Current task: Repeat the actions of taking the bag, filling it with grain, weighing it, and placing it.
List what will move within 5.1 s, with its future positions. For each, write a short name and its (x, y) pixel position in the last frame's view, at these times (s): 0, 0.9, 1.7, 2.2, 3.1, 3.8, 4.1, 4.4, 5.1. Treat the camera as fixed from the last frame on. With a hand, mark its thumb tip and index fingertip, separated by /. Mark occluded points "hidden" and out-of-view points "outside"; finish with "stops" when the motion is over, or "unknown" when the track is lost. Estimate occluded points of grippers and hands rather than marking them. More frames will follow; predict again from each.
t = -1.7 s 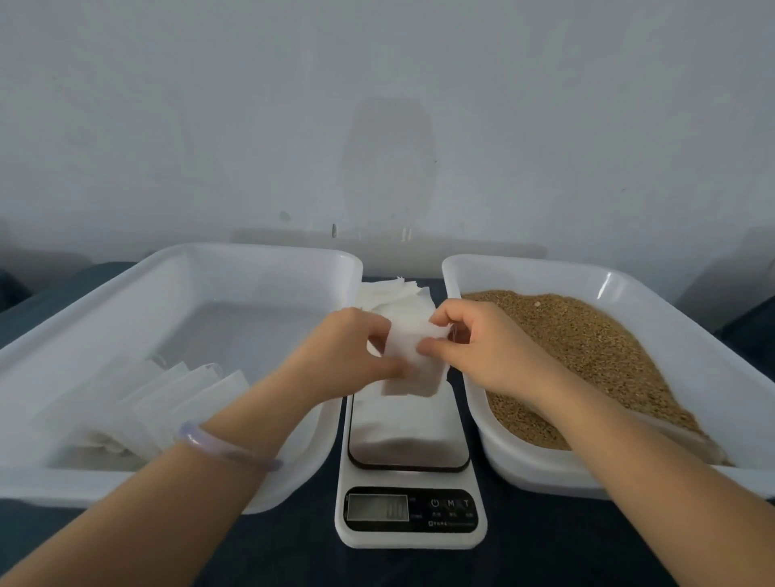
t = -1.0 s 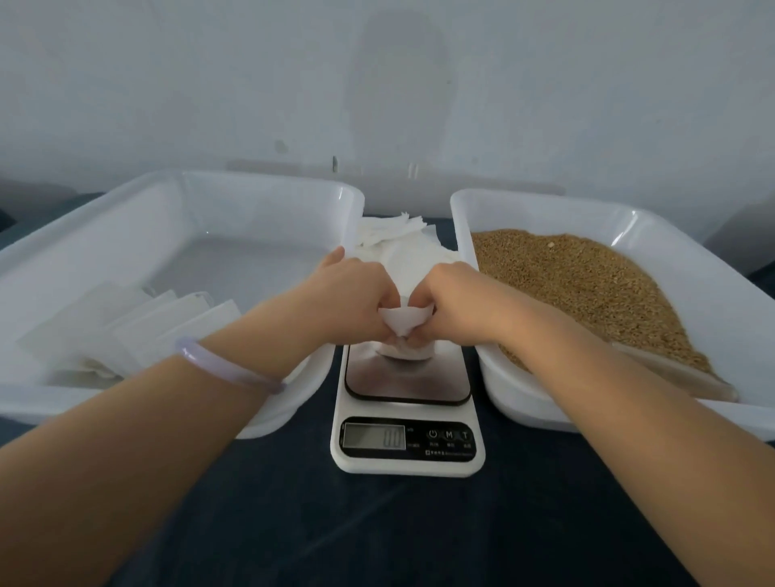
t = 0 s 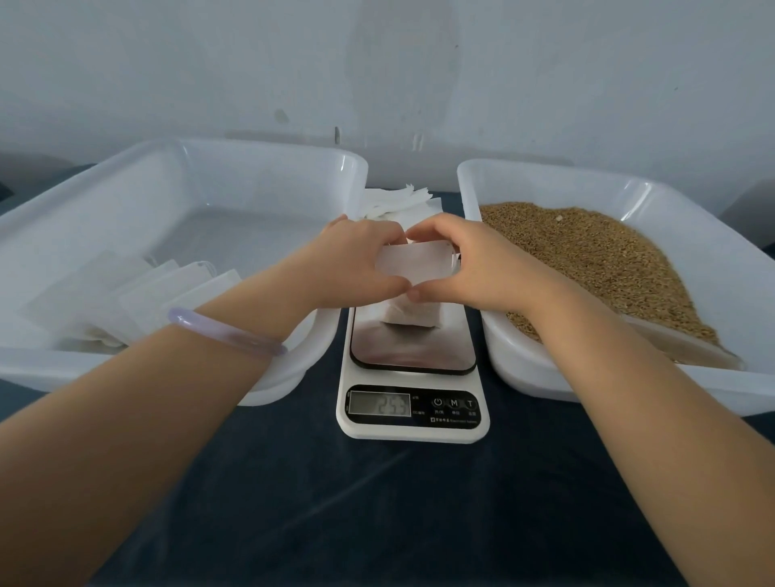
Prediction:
white filter bag: (413, 283) (414, 283) (293, 167) (240, 319) (213, 278) stops
white filter bag: hidden hidden (412, 239) (412, 239) (427, 229) (425, 227) (423, 223) (428, 219) (420, 221)
left hand: (409, 274)/(406, 254) (399, 266)/(399, 266) (300, 182)/(286, 180) (215, 329)/(217, 301) (426, 269)/(425, 273) (430, 217)/(433, 203) (424, 223)/(425, 198) (411, 224)/(422, 209) (418, 210)/(415, 214)
right hand: (403, 295)/(402, 233) (411, 283)/(405, 241) (410, 246)/(418, 226) (420, 242)/(418, 212) (466, 206)/(472, 178) (441, 218)/(442, 171) (417, 230)/(422, 197) (450, 197)/(454, 182) (445, 199)/(452, 192)

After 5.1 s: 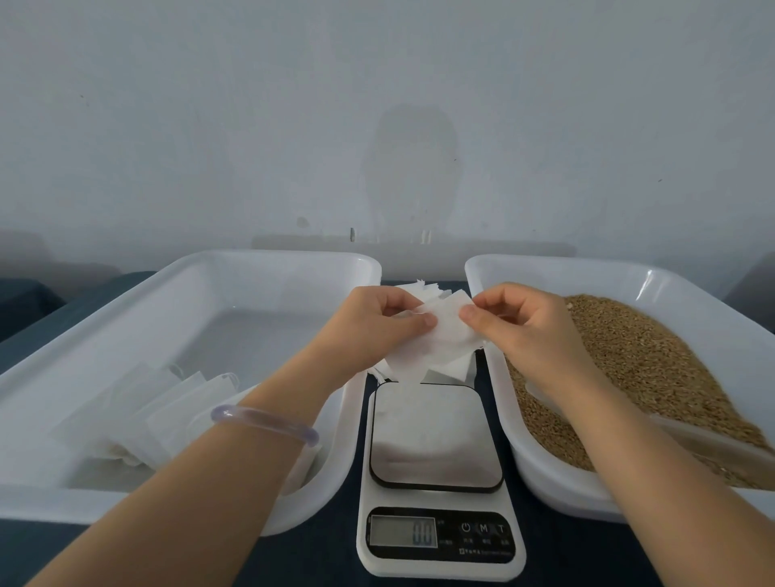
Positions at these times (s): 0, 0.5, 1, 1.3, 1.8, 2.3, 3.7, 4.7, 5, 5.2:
white filter bag: (434, 335) (430, 337) (440, 325) (445, 345) (448, 356) (444, 333) (449, 322) (575, 302) (563, 339) (560, 345)
clear plastic scoop: (690, 437) (690, 437) (690, 437) (690, 437) (690, 437) (615, 417) (644, 369) (653, 356) (659, 333) (681, 332)
left hand: (431, 319)/(429, 324) (434, 323)/(429, 321) (466, 356)/(451, 296) (477, 388)/(465, 341) (491, 382)/(491, 371) (484, 322)/(474, 341) (494, 360)/(473, 330) (562, 304)/(549, 295) (562, 351)/(559, 340) (563, 347)/(550, 364)
right hand: (456, 310)/(462, 306) (451, 323)/(449, 329) (445, 340)/(433, 342) (446, 338)/(430, 338) (471, 350)/(444, 335) (668, 467)/(659, 438) (699, 394)/(686, 376) (695, 372)/(684, 344) (718, 360)/(711, 330) (762, 359)/(739, 324)

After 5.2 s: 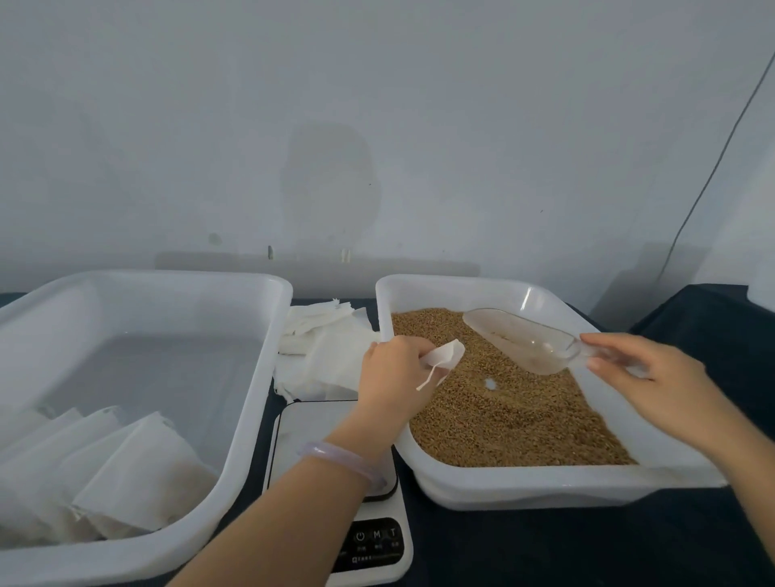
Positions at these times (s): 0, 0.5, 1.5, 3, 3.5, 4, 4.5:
white filter bag: (442, 358) (449, 360) (444, 409) (437, 410) (428, 410) (429, 412) (431, 415)
clear plastic scoop: (533, 343) (531, 354) (517, 356) (513, 371) (513, 353) (499, 349) (493, 343)
left hand: (449, 359)/(435, 375) (447, 355)/(448, 355) (487, 405)/(477, 342) (439, 372)/(449, 373) (452, 383)/(428, 352) (431, 370)/(432, 375) (448, 368)/(439, 376)
right hand: (587, 362)/(574, 334) (581, 336)/(565, 320) (556, 319)/(532, 303) (554, 380)/(544, 358) (562, 333)/(547, 314) (544, 323)/(528, 305) (536, 306)/(515, 291)

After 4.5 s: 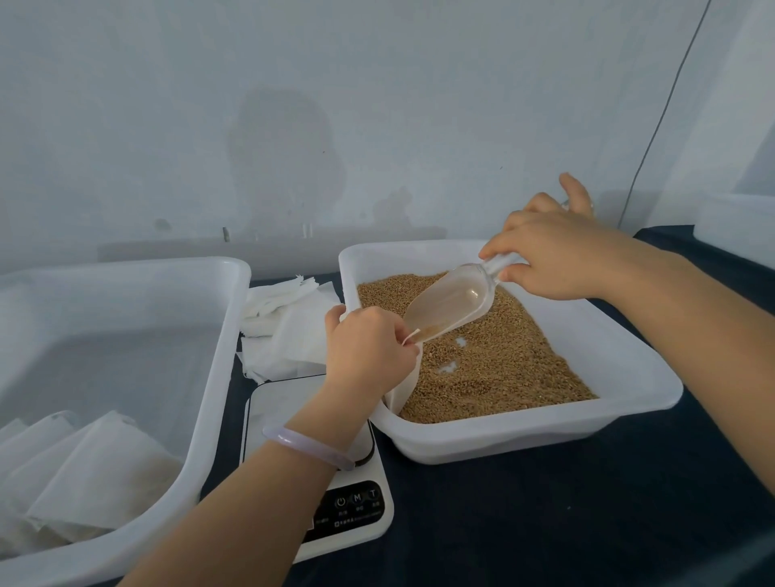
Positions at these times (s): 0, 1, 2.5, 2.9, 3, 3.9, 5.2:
white filter bag: (403, 379) (404, 374) (405, 377) (404, 375) (402, 373) (363, 304) (308, 407)
clear plastic scoop: (457, 301) (458, 355) (455, 304) (458, 303) (465, 313) (457, 361) (457, 361)
left hand: (415, 331)/(407, 340) (406, 337)/(407, 336) (415, 344)/(408, 342) (405, 340)/(403, 342) (396, 339)/(401, 342) (347, 281)/(329, 238) (317, 395)/(297, 391)
right hand: (496, 259)/(475, 247) (486, 362)/(492, 354) (494, 285)/(478, 266) (506, 297)/(492, 279) (509, 321)/(500, 304) (345, 313)/(342, 287) (298, 390)/(311, 386)

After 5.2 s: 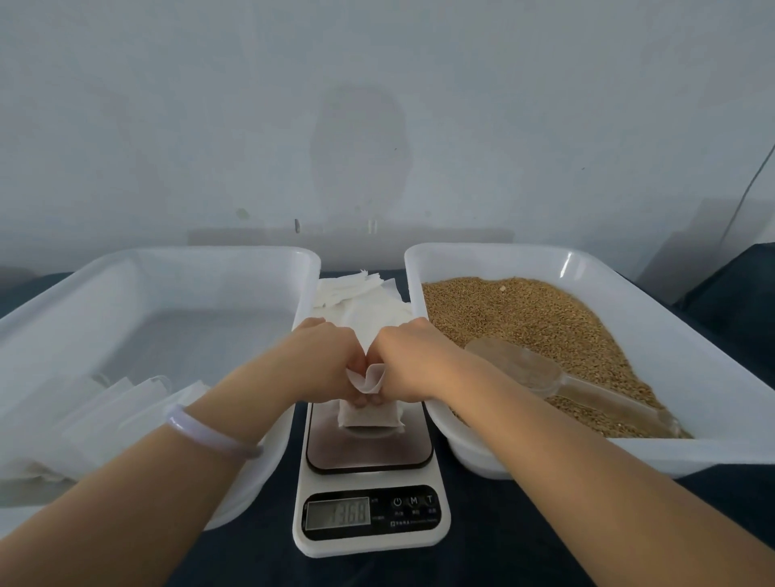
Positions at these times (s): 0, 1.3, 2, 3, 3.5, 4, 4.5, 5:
white filter bag: (369, 402) (362, 387) (363, 386) (244, 377) (108, 371) (70, 390) (57, 370) (57, 370)
left hand: (378, 392)/(359, 384) (355, 339)/(365, 342) (355, 341)/(368, 348) (226, 360)/(231, 356) (99, 341)/(96, 350) (33, 356)/(32, 365) (307, 290)/(298, 275) (306, 314)/(309, 300)
right hand: (361, 384)/(373, 381) (375, 367)/(357, 320) (375, 371)/(358, 330) (370, 323)/(368, 305) (372, 329)/(363, 316) (371, 330)/(360, 317) (372, 331)/(362, 318) (359, 344)/(357, 332)

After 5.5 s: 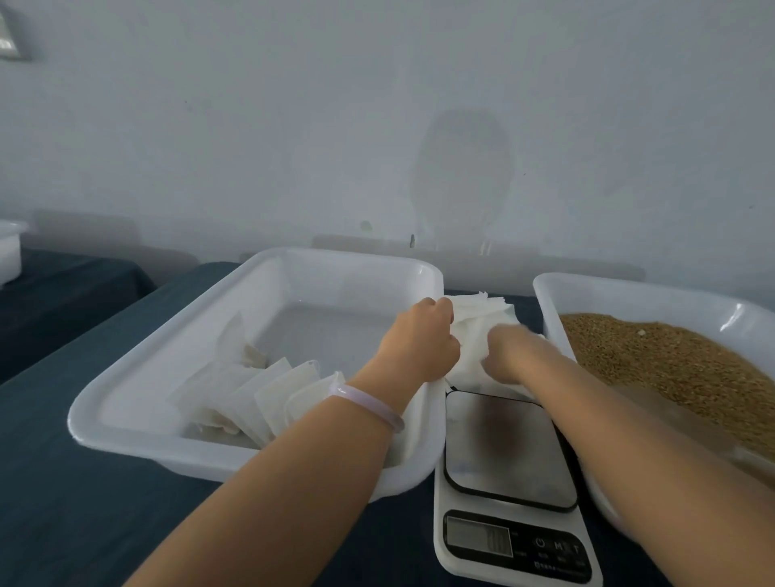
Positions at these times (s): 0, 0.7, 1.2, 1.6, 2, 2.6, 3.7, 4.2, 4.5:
white filter bag: (481, 344) (516, 335) (524, 342) (524, 344) (518, 341) (512, 343) (518, 334) (506, 332) (514, 338)
left hand: (441, 330)/(442, 317) (446, 326)/(451, 316) (480, 355)/(479, 288) (522, 309)/(540, 306) (523, 328)/(517, 324) (524, 354)/(514, 316) (525, 340)/(522, 347) (516, 359)/(513, 300) (525, 375)/(529, 293)
right hand: (484, 351)/(496, 354) (539, 316)/(530, 321) (553, 308)/(544, 305) (573, 286)/(564, 289) (526, 324)/(528, 295) (529, 329)/(531, 339) (517, 343)/(514, 337) (513, 360)/(512, 361) (502, 374)/(502, 357)

